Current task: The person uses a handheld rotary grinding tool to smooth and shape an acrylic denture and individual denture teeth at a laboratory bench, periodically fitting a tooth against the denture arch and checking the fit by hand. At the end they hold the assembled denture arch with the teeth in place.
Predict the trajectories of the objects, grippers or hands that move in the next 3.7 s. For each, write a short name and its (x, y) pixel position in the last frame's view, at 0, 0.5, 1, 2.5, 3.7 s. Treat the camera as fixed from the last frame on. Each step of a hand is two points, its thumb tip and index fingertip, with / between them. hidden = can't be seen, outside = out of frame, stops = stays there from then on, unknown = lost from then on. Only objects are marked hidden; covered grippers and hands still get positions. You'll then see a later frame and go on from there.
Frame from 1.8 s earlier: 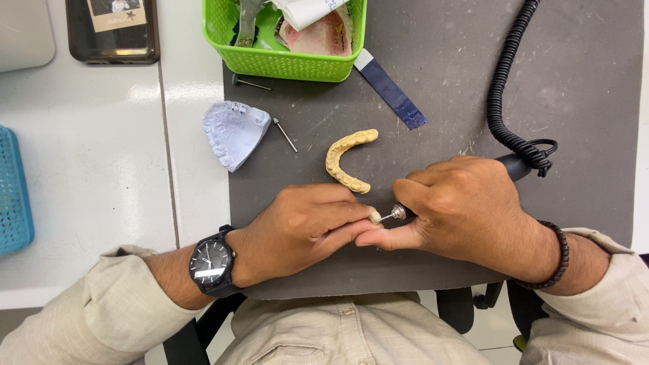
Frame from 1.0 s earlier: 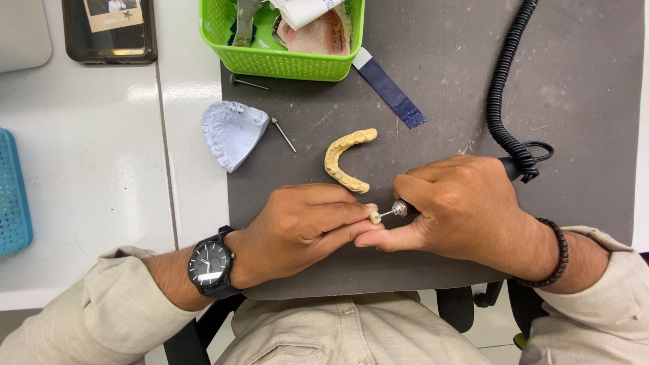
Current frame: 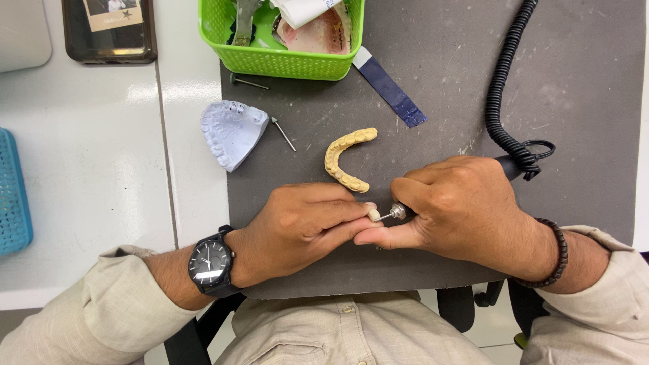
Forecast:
black rotary grinding handpiece with coiled cord: (400, 211) (401, 212) (400, 211) (407, 210) (440, 216)
right hand: (360, 243)/(428, 213) (363, 244)/(430, 212) (364, 245)/(433, 212) (362, 241)/(430, 208) (389, 223)/(440, 212)

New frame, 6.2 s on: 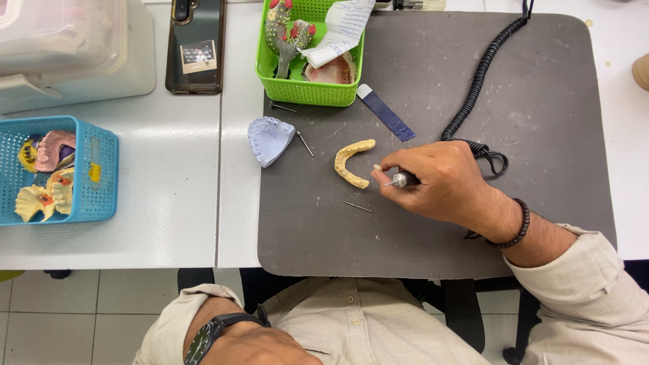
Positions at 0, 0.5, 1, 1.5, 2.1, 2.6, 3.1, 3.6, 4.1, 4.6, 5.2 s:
black rotary grinding handpiece with coiled cord: (403, 179) (395, 174) (386, 139) (368, 85) (372, 98) (361, 126) (365, 131) (363, 132) (368, 129) (368, 116) (366, 133)
small ivory denture tooth: (377, 167) (369, 162) (351, 108) (335, 60) (340, 82) (331, 111) (332, 107) (333, 114) (339, 112) (338, 114) (349, 136)
right hand: (377, 175)/(386, 170) (370, 169)/(379, 164) (365, 133)/(366, 122) (346, 86)/(350, 67) (354, 92)/(345, 71) (341, 117)/(334, 101) (354, 119)/(334, 102) (350, 119)/(335, 103) (350, 119)/(342, 104) (352, 127)/(364, 110) (340, 156)/(386, 135)

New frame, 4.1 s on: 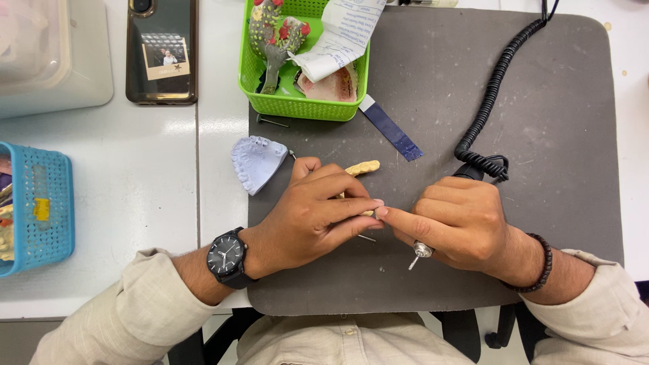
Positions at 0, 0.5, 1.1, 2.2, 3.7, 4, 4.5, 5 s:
black rotary grinding handpiece with coiled cord: (423, 248) (415, 212) (410, 232) stops
small ivory denture tooth: (376, 213) (373, 211) (389, 240) stops
left hand: (373, 228)/(377, 211) (369, 227)/(369, 210) (379, 255)/(384, 238) (380, 254)/(384, 238) stops
right hand: (391, 220)/(385, 209) (390, 223)/(409, 204) (374, 263)/(437, 238) (374, 264)/(436, 240) (373, 267)/(436, 242) (373, 267)/(435, 244) (373, 267)/(435, 244) (376, 266)/(440, 242)

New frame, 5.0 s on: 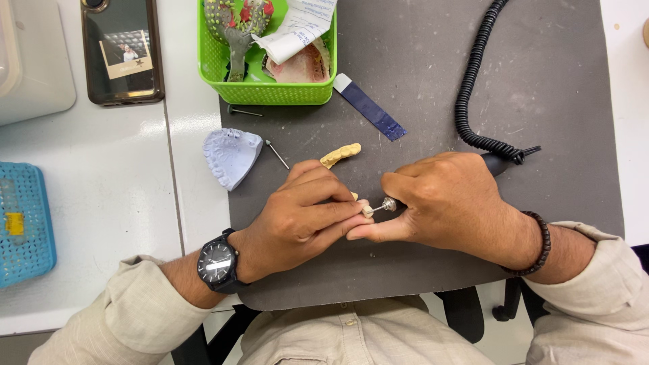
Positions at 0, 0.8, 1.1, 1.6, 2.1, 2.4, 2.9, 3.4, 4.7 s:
black rotary grinding handpiece with coiled cord: (390, 204) (389, 208) (392, 202) (388, 206) (388, 205) (389, 208) (388, 204) (410, 210) (410, 242)
small ivory denture tooth: (367, 211) (368, 213) (367, 214) (365, 210) (365, 212) (366, 212) (364, 211) (355, 206) (355, 217)
left hand: (362, 224)/(361, 209) (363, 227)/(362, 212) (358, 227)/(363, 211) (358, 225)/(360, 207) (358, 229)/(360, 211) (358, 228)/(360, 209) (358, 227)/(357, 210) (348, 222)/(351, 203) (350, 228)/(351, 207)
right hand: (354, 239)/(419, 207) (354, 240)/(419, 209) (352, 237)/(418, 204) (350, 235)/(416, 208) (350, 238)/(416, 211) (352, 240)/(415, 210) (351, 237)/(417, 207) (362, 221)/(396, 199) (367, 213)/(362, 207)

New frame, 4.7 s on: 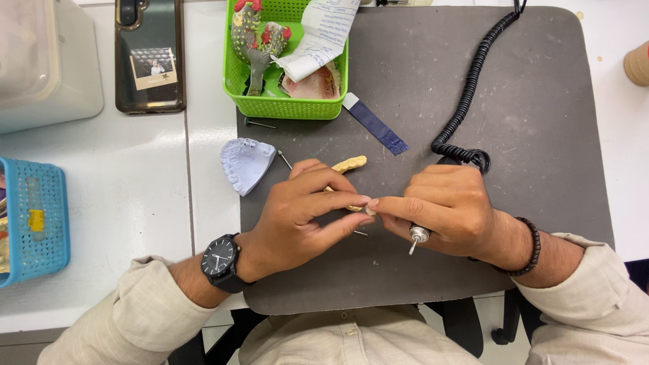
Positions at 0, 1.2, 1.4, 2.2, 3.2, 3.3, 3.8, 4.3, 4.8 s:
black rotary grinding handpiece with coiled cord: (420, 233) (408, 233) (408, 230) (408, 235) (413, 219) (409, 214) (387, 194) (389, 206) (384, 215)
small ivory denture tooth: (370, 210) (358, 210) (358, 208) hidden (358, 202) (357, 202) (358, 201) (365, 217) (363, 219)
left hand: (365, 221)/(367, 200) (347, 220)/(362, 206) (350, 217)/(362, 204) (353, 226)/(356, 212) (353, 212)/(354, 196) (354, 212)/(355, 196) (355, 216)/(355, 198) (357, 233)/(362, 214) (354, 237)/(358, 218)
right hand: (380, 208)/(377, 200) (370, 212)/(375, 208) (372, 209)/(376, 205) (376, 214)/(361, 207) (383, 202)/(383, 197) (388, 204)/(386, 197) (381, 199)/(380, 184) (352, 235)/(407, 210) (353, 242)/(407, 219)

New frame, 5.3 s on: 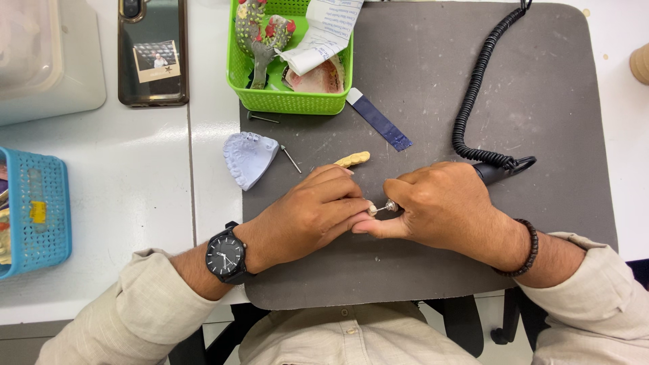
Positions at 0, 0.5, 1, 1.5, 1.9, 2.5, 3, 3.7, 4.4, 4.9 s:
black rotary grinding handpiece with coiled cord: (392, 206) (393, 206) (394, 208) (394, 207) (403, 206) (418, 221) (415, 227) (420, 226) (423, 231) (419, 227)
small ivory denture tooth: (371, 209) (374, 210) (373, 210) (373, 212) (375, 207) (369, 195) (371, 198) (372, 201) stops
left hand: (363, 228)/(367, 208) (365, 229)/(369, 210) (364, 229)/(370, 209) (364, 228)/(369, 208) (367, 218)/(370, 203) (363, 203)/(376, 189) (365, 209)/(377, 195) stops
right hand: (360, 234)/(414, 211) (361, 235)/(416, 212) (362, 236)/(418, 213) (360, 235)/(416, 212) (364, 225)/(417, 205) (381, 197)/(379, 186) (378, 200)/(382, 194) (381, 199)/(384, 194) (375, 207)/(382, 199) (372, 208)/(378, 195)

